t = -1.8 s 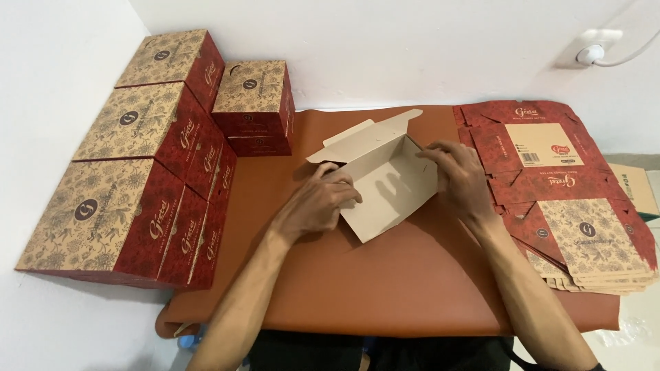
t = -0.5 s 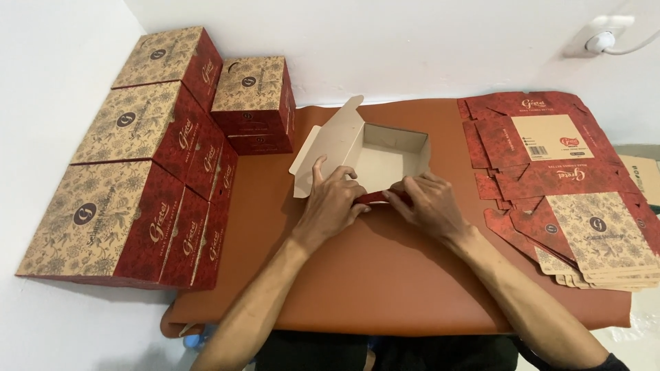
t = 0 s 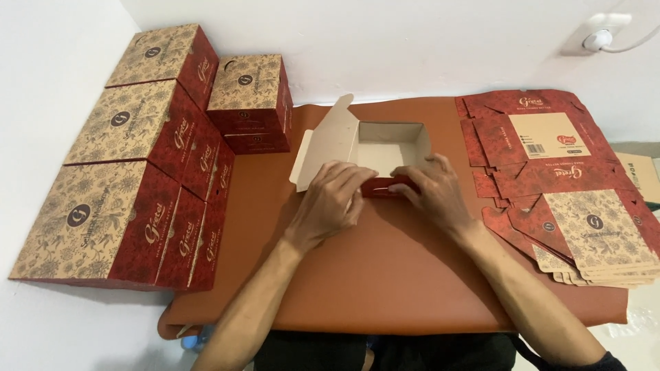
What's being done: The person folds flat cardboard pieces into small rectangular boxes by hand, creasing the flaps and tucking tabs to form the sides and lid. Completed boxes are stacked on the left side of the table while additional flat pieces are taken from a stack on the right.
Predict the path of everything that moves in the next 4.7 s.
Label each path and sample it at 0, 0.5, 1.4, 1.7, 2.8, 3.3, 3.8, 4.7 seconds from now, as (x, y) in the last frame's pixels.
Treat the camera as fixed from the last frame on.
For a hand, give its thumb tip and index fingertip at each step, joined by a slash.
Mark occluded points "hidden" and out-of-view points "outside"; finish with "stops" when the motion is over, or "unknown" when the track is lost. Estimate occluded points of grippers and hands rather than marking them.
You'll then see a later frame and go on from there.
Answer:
red and tan cardboard box: (384, 163) (386, 162) (383, 163) (387, 161) (382, 196) (384, 197) (377, 173) (381, 173)
left hand: (360, 188)/(375, 174) (343, 202)/(367, 192) (375, 185)/(376, 179) (376, 190)/(382, 187) (315, 166)/(320, 132) (323, 150)/(324, 138) (328, 157)/(327, 140) (339, 174)/(341, 144)
right hand: (394, 184)/(398, 171) (399, 183)/(405, 176) (387, 198)/(394, 179) (382, 200)/(389, 178) (437, 158)/(426, 148) (446, 143)/(447, 129) (435, 152)/(436, 144) (422, 170)/(421, 143)

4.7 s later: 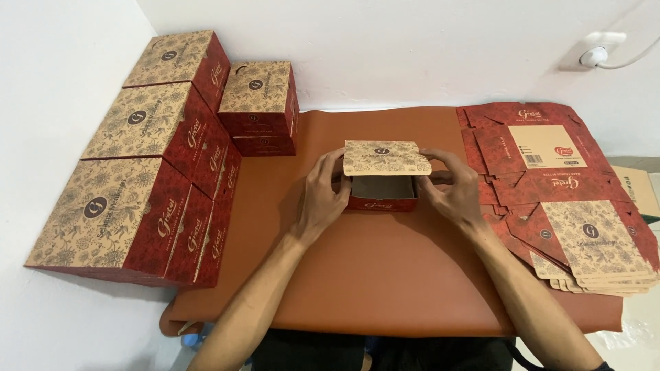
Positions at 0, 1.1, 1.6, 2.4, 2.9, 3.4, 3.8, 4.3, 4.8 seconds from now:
red and tan cardboard box: (384, 177) (380, 172) (380, 172) (380, 172) (377, 168) (378, 167) (314, 104) (250, 92) (247, 64)
left hand: (343, 178)/(346, 148) (360, 193)/(373, 182) (360, 193)/(372, 183) (357, 197)/(370, 187) (359, 197)/(371, 180) (363, 217)/(346, 141) (341, 163)/(280, 125) (290, 131)/(227, 111) (297, 139)/(282, 105)
right hand: (423, 175)/(423, 150) (401, 191)/(399, 185) (402, 194)/(398, 185) (399, 197)/(398, 189) (403, 187)/(399, 179) (411, 178)/(401, 171) (422, 166)/(435, 134) (415, 174)/(421, 141) (414, 173)/(421, 141)

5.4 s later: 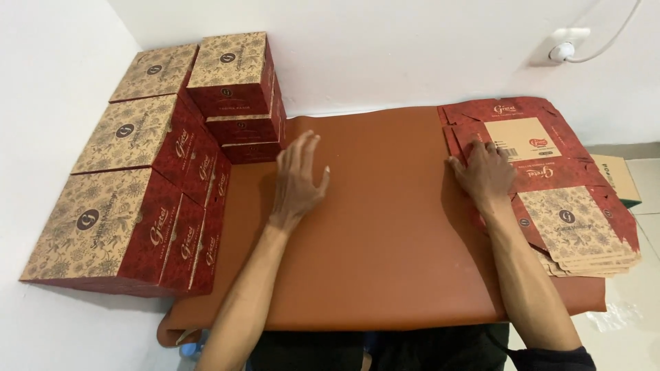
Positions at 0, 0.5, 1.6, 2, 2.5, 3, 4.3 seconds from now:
flat red and tan cardboard box blank: (536, 173) (527, 170) (400, 165) (384, 179) (377, 163) (370, 176) (368, 173)
left hand: (324, 168)/(320, 136) (333, 179)/(335, 148) (334, 179)/(329, 146) (335, 169)/(327, 151) (335, 177)/(319, 140) (335, 171)/(303, 138) (371, 225)/(380, 217)
right hand: (447, 162)/(472, 146) (483, 139)/(487, 151) (478, 135)/(453, 128) (462, 133)/(417, 140) (431, 170)/(428, 161) (417, 155)/(432, 133) (404, 179)/(395, 157)

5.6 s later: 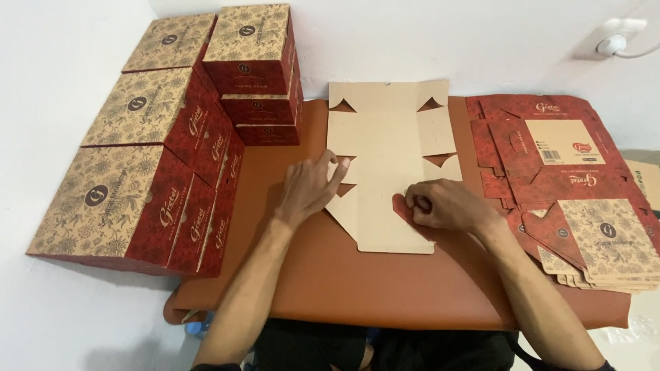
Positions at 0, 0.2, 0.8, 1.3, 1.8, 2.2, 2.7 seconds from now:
left hand: (347, 166)/(335, 165) (348, 160)/(331, 164) (356, 197)/(362, 187) (354, 222)/(350, 217) (370, 228)/(379, 198) (359, 208)/(352, 200) (372, 265)/(360, 227)
right hand: (415, 214)/(412, 208) (410, 212)/(407, 204) (401, 210)/(383, 207) (401, 210)/(386, 208) (391, 216)/(384, 199) (429, 204)/(419, 191) (405, 256)/(403, 222)

